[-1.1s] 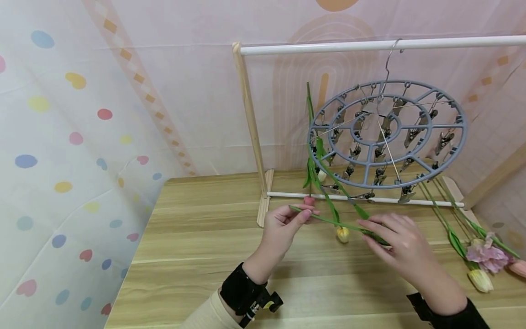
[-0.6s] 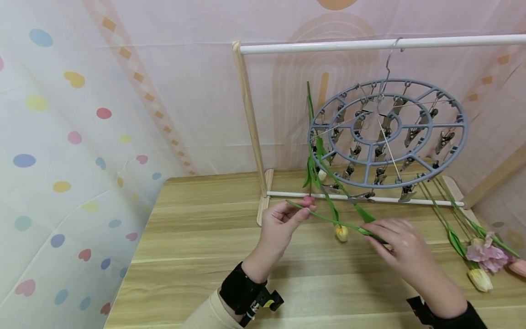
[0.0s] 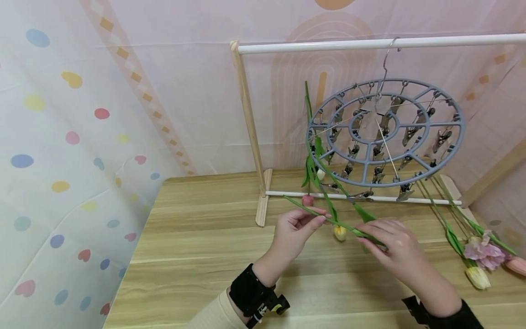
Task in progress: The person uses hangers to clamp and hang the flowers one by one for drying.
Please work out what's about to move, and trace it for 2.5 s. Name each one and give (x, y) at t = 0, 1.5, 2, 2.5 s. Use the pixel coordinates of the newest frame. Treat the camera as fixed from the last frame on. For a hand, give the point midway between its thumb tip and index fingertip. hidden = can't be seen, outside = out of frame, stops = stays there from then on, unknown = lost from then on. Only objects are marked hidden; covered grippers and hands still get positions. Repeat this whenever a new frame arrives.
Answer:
right hand: (341, 233) (390, 184) (393, 183) unknown

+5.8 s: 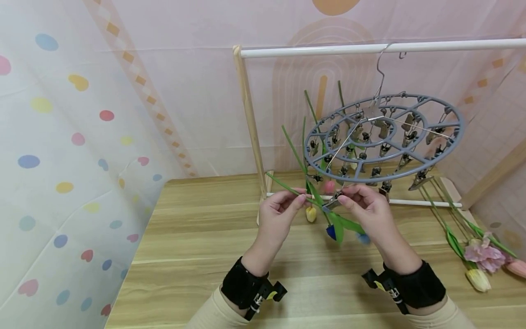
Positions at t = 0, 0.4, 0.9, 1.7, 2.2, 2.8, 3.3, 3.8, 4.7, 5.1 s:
light blue tulip: (325, 209) (325, 211) (329, 195) stops
pale yellow tulip: (449, 233) (449, 233) (449, 233) (449, 233) (449, 233) (449, 233) (447, 232) (447, 232) (445, 230) (449, 222)
left hand: (293, 194) (293, 195) (288, 197) (257, 193) (235, 183) (235, 171) (237, 166) (241, 163) (249, 167) (249, 167)
right hand: (327, 195) (327, 194) (337, 197) (374, 225) (411, 221) (430, 227) (429, 229) (432, 227) (432, 224) (433, 218)

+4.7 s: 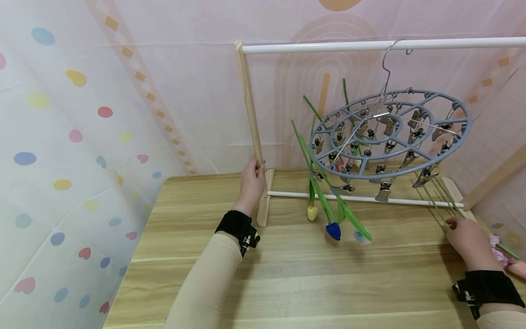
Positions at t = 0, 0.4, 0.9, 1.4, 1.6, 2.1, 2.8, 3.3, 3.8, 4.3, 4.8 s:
pale yellow tulip: (447, 228) (452, 220) (454, 210) (461, 202) (465, 199) (465, 196) (425, 211) (395, 214) (373, 219) (366, 223) (359, 228)
left hand: (254, 163) (254, 163) (254, 163) (253, 161) (250, 158) (246, 169) (270, 192) (296, 205) (302, 214) (298, 215) (294, 214)
right hand: (436, 223) (437, 217) (440, 207) (445, 201) (448, 199) (442, 198) (404, 208) (377, 216) (365, 220) (357, 223) (354, 231)

